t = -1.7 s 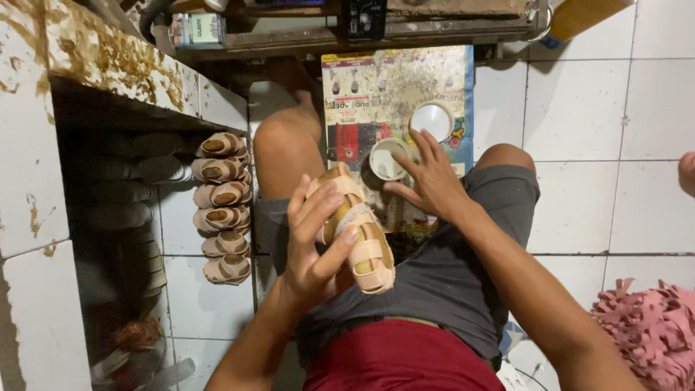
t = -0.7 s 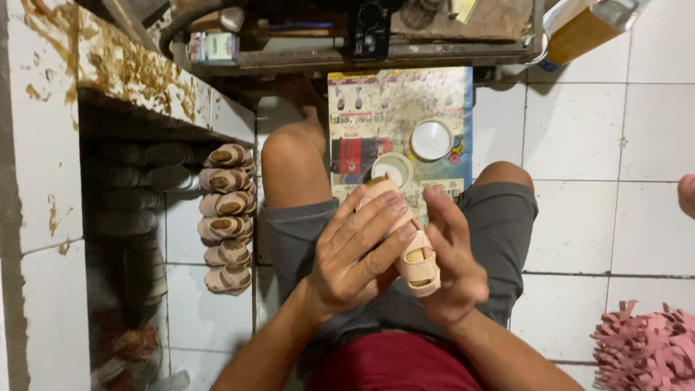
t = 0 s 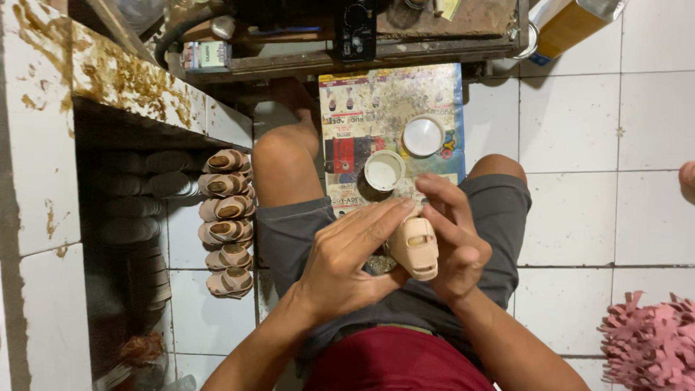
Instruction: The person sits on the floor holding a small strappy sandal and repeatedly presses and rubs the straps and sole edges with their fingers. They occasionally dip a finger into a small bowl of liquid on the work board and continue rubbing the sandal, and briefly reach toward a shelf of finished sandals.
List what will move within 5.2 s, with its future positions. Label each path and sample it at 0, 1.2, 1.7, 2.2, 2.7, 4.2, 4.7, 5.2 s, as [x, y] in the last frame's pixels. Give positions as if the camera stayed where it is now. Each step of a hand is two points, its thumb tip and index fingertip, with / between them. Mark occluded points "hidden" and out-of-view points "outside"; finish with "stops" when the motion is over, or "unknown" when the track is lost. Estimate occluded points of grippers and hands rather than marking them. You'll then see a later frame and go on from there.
beige strappy sandal: [410, 241] [412, 265] [416, 255] [400, 242] [395, 235] [399, 253] [328, 232] [352, 225]
left hand: [405, 267]/[407, 206] [422, 282]/[427, 235] [420, 238]/[430, 229] [400, 214]/[413, 217] [389, 199]/[406, 212] [392, 225]/[412, 223] [306, 211]/[327, 200] [339, 204]/[351, 180]
right hand: [458, 266]/[420, 216] [484, 304]/[444, 244] [494, 303]/[435, 249] [475, 310]/[424, 254] [460, 317]/[421, 254] [458, 331]/[413, 271] [371, 194]/[374, 169] [405, 249]/[378, 224]

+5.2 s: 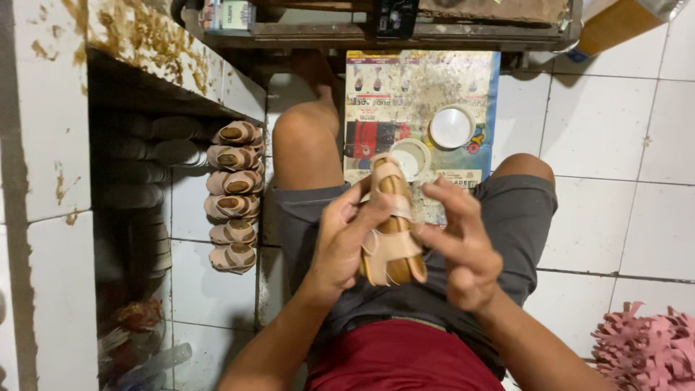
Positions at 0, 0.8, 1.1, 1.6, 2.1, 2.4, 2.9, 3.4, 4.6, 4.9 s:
beige strappy sandal: [391, 223] [414, 241] [417, 246] [417, 243] [422, 245] [430, 258] [437, 269] [438, 274] [385, 245] [419, 255]
left hand: [383, 199]/[392, 172] [418, 230]/[413, 183] [425, 238]/[419, 184] [421, 223]/[426, 192] [428, 238]/[417, 181] [438, 254]/[430, 194] [445, 267]/[432, 202] [450, 285]/[437, 207] [390, 258]/[378, 190] [433, 278]/[416, 192]
right hand: [455, 256]/[421, 224] [477, 312]/[434, 246] [475, 300]/[439, 238] [475, 310]/[434, 246] [498, 339]/[443, 272] [493, 327]/[452, 268] [508, 303]/[464, 248] [528, 333]/[476, 259] [430, 185]/[428, 182] [502, 280]/[447, 227]

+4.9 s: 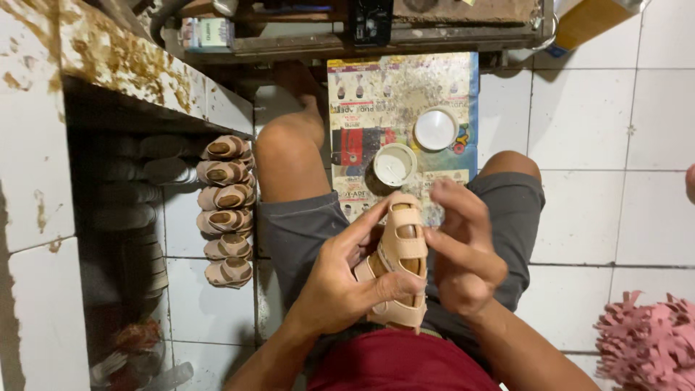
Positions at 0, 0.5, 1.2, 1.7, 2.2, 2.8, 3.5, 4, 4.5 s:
beige strappy sandal: [400, 261] [410, 275] [431, 286] [438, 288] [430, 276] [330, 240] [382, 241] [338, 255] [199, 387]
left hand: [413, 284]/[394, 198] [430, 310]/[405, 203] [442, 339]/[430, 225] [419, 319]/[441, 253] [423, 282]/[439, 277] [278, 206]/[347, 199] [347, 204]/[386, 218] [297, 222]/[342, 212] outside/[179, 328]
right hand: [480, 282]/[424, 232] [498, 307]/[445, 240] [509, 338]/[461, 271] [516, 332]/[464, 271] [541, 317]/[453, 277] [395, 189]/[406, 178] [408, 338]/[389, 245] [356, 321]/[338, 240] outside/[288, 307]

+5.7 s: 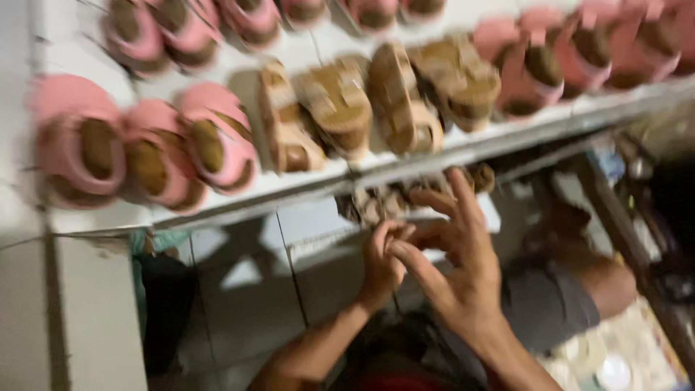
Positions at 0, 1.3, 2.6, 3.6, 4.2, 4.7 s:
beige strappy sandal: hidden [502, 202] outside outside outside outside
left hand: [400, 227]/[408, 227] [671, 242]/[644, 215] outside outside outside outside
right hand: [399, 249]/[458, 173] [624, 375]/[641, 376] outside outside outside outside

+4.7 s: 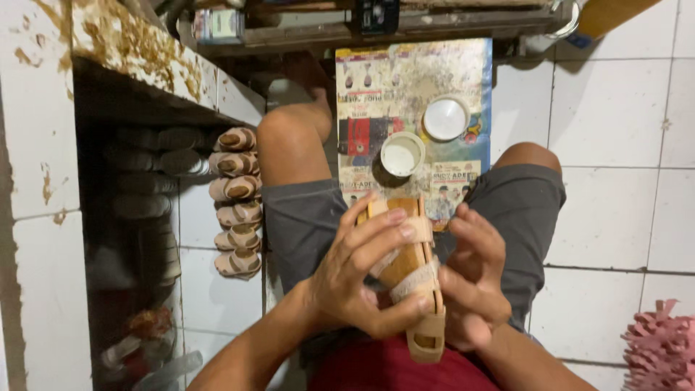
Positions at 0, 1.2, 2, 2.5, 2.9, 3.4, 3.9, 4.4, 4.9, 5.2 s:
beige strappy sandal: [410, 272] [416, 265] [413, 243] [416, 244] [375, 213] [321, 205] [386, 222] [406, 235] [413, 258] [416, 267]
left hand: [426, 300]/[424, 291] [428, 280]/[432, 274] [421, 262]/[421, 227] [427, 265]/[421, 222] [397, 237]/[375, 192] [349, 225]/[301, 182] [398, 241]/[380, 188] [415, 274]/[405, 191] [426, 290]/[422, 207] [428, 293]/[435, 222]
right hand: [499, 341]/[446, 276] [500, 326]/[450, 272] [476, 321]/[438, 259] [496, 319]/[443, 251] [437, 197]/[428, 182] [406, 178]/[418, 174] [478, 276]/[409, 217] [473, 276]/[428, 222] [475, 284]/[440, 229] [474, 285]/[441, 226]

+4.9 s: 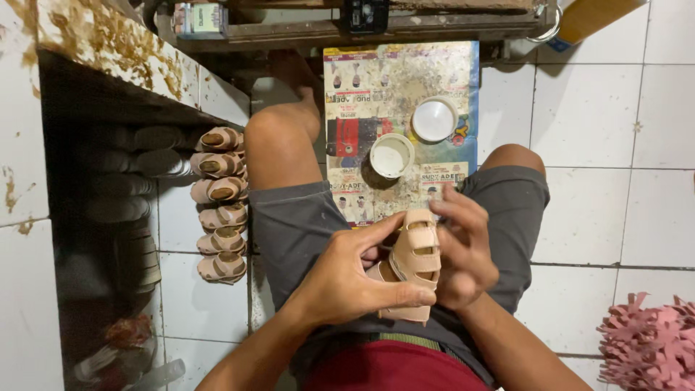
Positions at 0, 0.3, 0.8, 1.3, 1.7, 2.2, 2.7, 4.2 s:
beige strappy sandal: [410, 266] [414, 276] [418, 274] [413, 254] [408, 243] [408, 239] [413, 248] [412, 261]
left hand: [425, 299]/[418, 213] [427, 303]/[431, 229] [426, 270]/[434, 244] [417, 238]/[425, 221] [411, 222]/[421, 217] [405, 216]/[416, 213] [410, 212]/[429, 228] [418, 259]/[422, 228]
right hand: [473, 292]/[438, 237] [472, 293]/[438, 233] [492, 311]/[452, 253] [488, 328]/[441, 266] [484, 319]/[435, 259] [491, 327]/[437, 265] [488, 339]/[437, 278] [479, 351]/[436, 265]

